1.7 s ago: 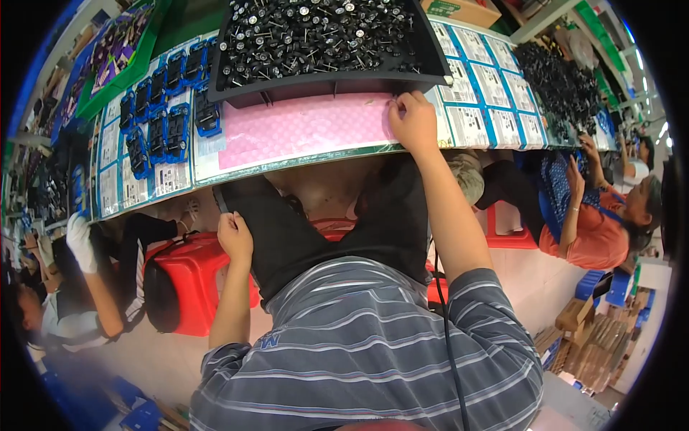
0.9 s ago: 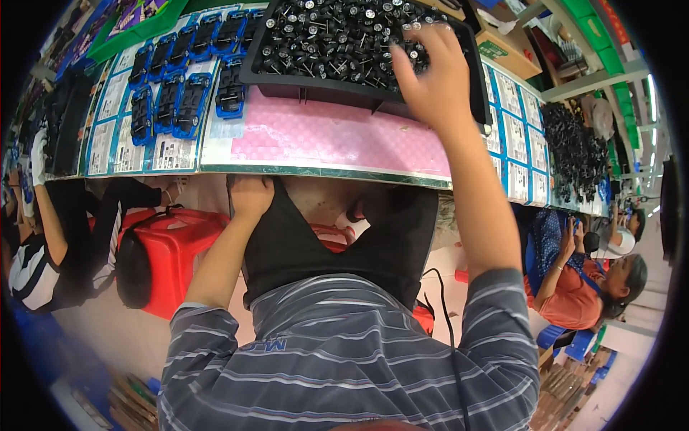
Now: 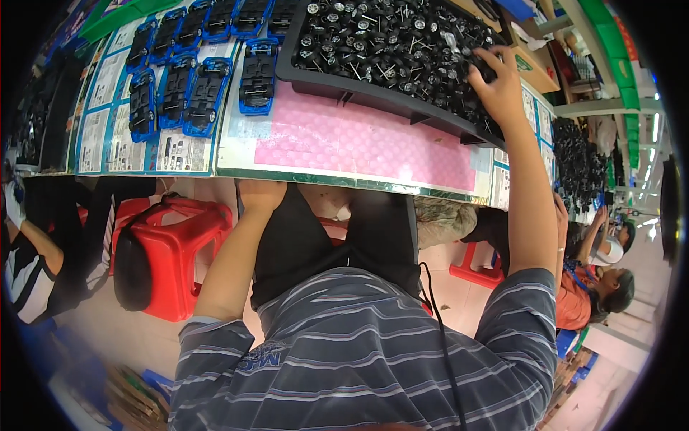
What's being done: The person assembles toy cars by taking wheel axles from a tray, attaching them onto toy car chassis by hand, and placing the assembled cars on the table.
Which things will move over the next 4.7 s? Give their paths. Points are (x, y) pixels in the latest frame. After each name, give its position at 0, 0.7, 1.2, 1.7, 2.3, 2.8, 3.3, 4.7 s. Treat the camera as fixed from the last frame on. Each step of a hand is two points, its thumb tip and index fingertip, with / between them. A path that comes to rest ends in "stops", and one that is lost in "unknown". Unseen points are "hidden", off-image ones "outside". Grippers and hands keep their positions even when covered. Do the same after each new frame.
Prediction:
blue toy car chassis: hidden (550, 185) (550, 185) (550, 185) (550, 185) (550, 185) (551, 180) (388, 195)
axle with black wheels: hidden hidden (489, 72) (512, 176) (506, 185) (548, 197) (549, 192) (405, 206)
left hand: (284, 170)/(271, 157) (309, 168)/(295, 151) (283, 170)/(271, 158) (249, 176)/(243, 181) (264, 171)/(253, 166) (257, 185)/(250, 191) (335, 206)/(333, 206) (394, 209)/(390, 195)
right hand: (474, 69)/(479, 51) (389, 38)/outside (481, 68)/(485, 59) (514, 171)/(518, 170) (504, 190)/(512, 182) (545, 196)/(557, 193) (545, 188)/(555, 188) (488, 105)/(490, 94)

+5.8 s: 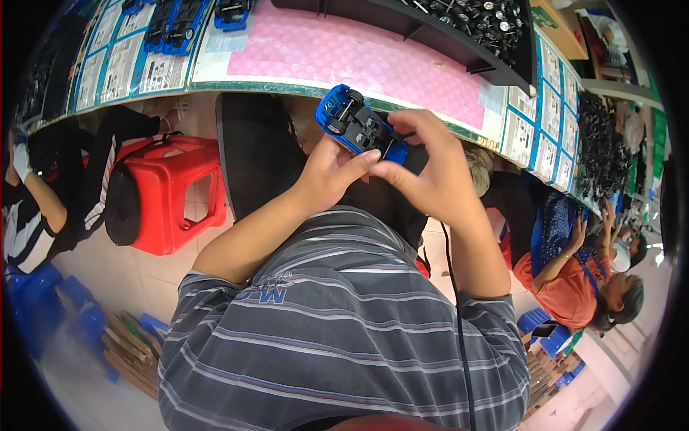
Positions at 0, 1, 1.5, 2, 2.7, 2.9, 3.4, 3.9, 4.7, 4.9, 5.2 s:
blue toy car chassis: (361, 127) (318, 126) (154, 93) (135, 34) stops
axle with black wheels: (389, 148) (349, 145) (181, 103) hidden hidden hidden hidden hidden hidden hidden hidden
axle with black wheels: (344, 111) (301, 109) (137, 89) hidden hidden hidden hidden hidden hidden hidden hidden
axle with black wheels: hidden hidden hidden hidden hidden hidden hidden (518, 52) (556, 71) (538, 116) (517, 131)
left hand: (375, 155)/(371, 126) (332, 143)/(336, 118) (153, 103)/(152, 84) (125, 36)/(130, 33) (135, 76)/(126, 78) (255, 136)/(253, 133) (287, 129)/(282, 129) unknown
right hand: (379, 167)/(397, 120) (366, 153)/(384, 108) (449, 75)/(451, 75) (447, 75)/(449, 74) (468, 83)/(468, 82) (514, 63)/(519, 61) (506, 37)/(512, 37) (511, 50)/(520, 44) (546, 66)/(556, 68) (536, 110)/(544, 113) (527, 129)/(538, 128)

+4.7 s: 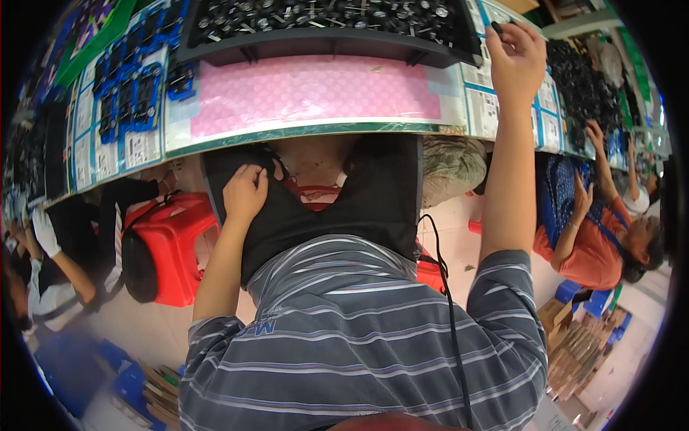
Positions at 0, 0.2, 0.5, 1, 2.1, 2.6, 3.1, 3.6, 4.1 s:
axle with black wheels: (500, 32) (502, 87) (488, 109) (485, 94) (488, 88) (484, 90) (522, 107) (543, 92) (540, 92)
axle with black wheels: hidden hidden (507, 105) (496, 115) (488, 97) (483, 98) (523, 116) (547, 99) (555, 116)
left hand: (266, 172)/(262, 173) (266, 169)/(261, 171) (267, 168)/(262, 170) (267, 168)/(262, 170) (272, 160)/(268, 160) (267, 165)/(263, 166) stops
right hand: (488, 32)/(499, 29) (498, 81)/(508, 81) (496, 104)/(509, 98) (482, 108)/(505, 106) (477, 90)/(498, 95) (473, 91)/(495, 95) (510, 105)/(527, 102) (537, 95)/(550, 83) (548, 116)/(565, 104)

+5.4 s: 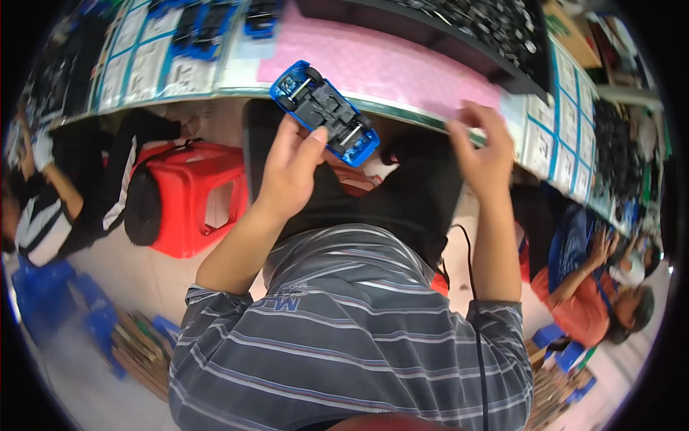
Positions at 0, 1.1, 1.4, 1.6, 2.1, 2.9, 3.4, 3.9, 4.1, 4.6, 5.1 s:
blue toy car chassis: (324, 113) (164, 41) (166, 36) (166, 36) (166, 36) (166, 36) (166, 36) hidden hidden hidden hidden
axle with black wheels: hidden hidden hidden hidden (521, 27) (548, 135) (538, 139) (535, 138) (542, 150) (589, 155) (581, 153)
axle with black wheels: hidden hidden hidden hidden hidden (558, 146) (543, 151) (539, 147) (547, 158) (592, 164) (588, 177)
left hand: (317, 129)/(325, 104) (150, 41)/(152, 44) (187, 96)/(187, 103) (304, 146)/(301, 146) (303, 139)/(300, 140) (305, 136)/(300, 139) (305, 136)/(299, 137) (302, 136)/(297, 137) (301, 136)/(296, 137) (306, 135)/(300, 135) (309, 133)/(302, 134)
right hand: (454, 127)/(470, 105) (476, 97)/(479, 91) (537, 78)/(540, 75) (498, 14)/(504, 2) (510, 25)/(520, 27) (548, 133)/(557, 143) (533, 143)/(551, 148) (531, 138)/(547, 142) (538, 150)/(553, 151) (585, 154)/(601, 153) (586, 171)/(598, 169)

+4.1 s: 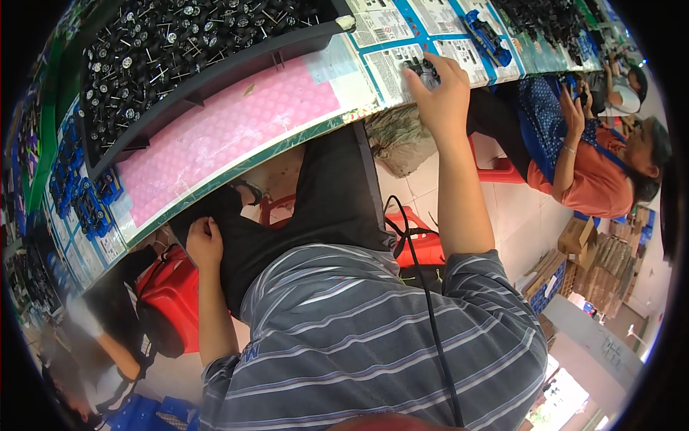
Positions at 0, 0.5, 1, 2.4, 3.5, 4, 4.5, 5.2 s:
blue toy car chassis: (487, 38) (487, 38) (487, 39) (294, 184) (149, 251) (98, 274) (84, 225) (82, 228)
axle with black wheels: (416, 66) (487, 24) (478, 28) (271, 187) (141, 256) (93, 278) hidden hidden
axle with black wheels: (427, 70) (496, 31) (505, 47) (330, 182) (170, 232) (113, 256) hidden hidden
left hand: (212, 219)/(211, 220) (214, 215)/(213, 216) (216, 212)/(214, 214) (283, 217)/(252, 154) (162, 253)/(157, 229) (102, 273)/(96, 260) (81, 230)/(84, 223) (88, 248)/(87, 247)
right hand: (409, 72)/(430, 56) (480, 27)/(499, 12) (496, 44)/(510, 30) (334, 202)/(325, 152) (269, 103)/(267, 93) (271, 109)/(268, 102) (273, 112)/(269, 104) (269, 10)/outside

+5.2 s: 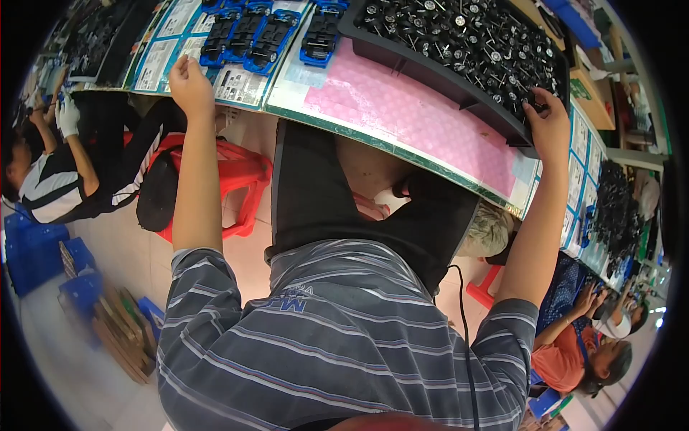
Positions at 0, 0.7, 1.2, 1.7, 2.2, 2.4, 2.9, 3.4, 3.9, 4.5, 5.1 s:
blue toy car chassis: (587, 226) (587, 226) (587, 226) (587, 227) (478, 207) (445, 186) (404, 181) (414, 177) (410, 175) (339, 164) (212, 100)
axle with black wheels: (535, 103) (553, 139) (576, 232) (584, 241) (483, 224) (451, 207) (421, 199) (430, 197) (397, 192) (356, 186) (233, 111)
axle with black wheels: hidden hidden hidden hidden hidden hidden (550, 104) (563, 140) (402, 168) (323, 142) (192, 89)
left hand: (193, 59)/(188, 56) (320, 157)/(320, 153) (315, 149)/(314, 146) (333, 152)/(334, 147) (469, 224)/(473, 191) (445, 199)/(447, 176) (411, 193)/(413, 169) (418, 191)/(422, 176) (416, 202)/(417, 174) (336, 169)/(343, 142) (200, 101)/(204, 85)
right hand: (529, 104)/(536, 91) (546, 143)/(558, 128) (571, 230)/(581, 230) (581, 233)/(591, 234) (479, 235)/(504, 208) (506, 187)/(526, 164) (549, 109)/(553, 100) (551, 135)/(560, 127) (397, 188)/(418, 153) (470, 136)/(476, 137) (470, 139)/(475, 139)

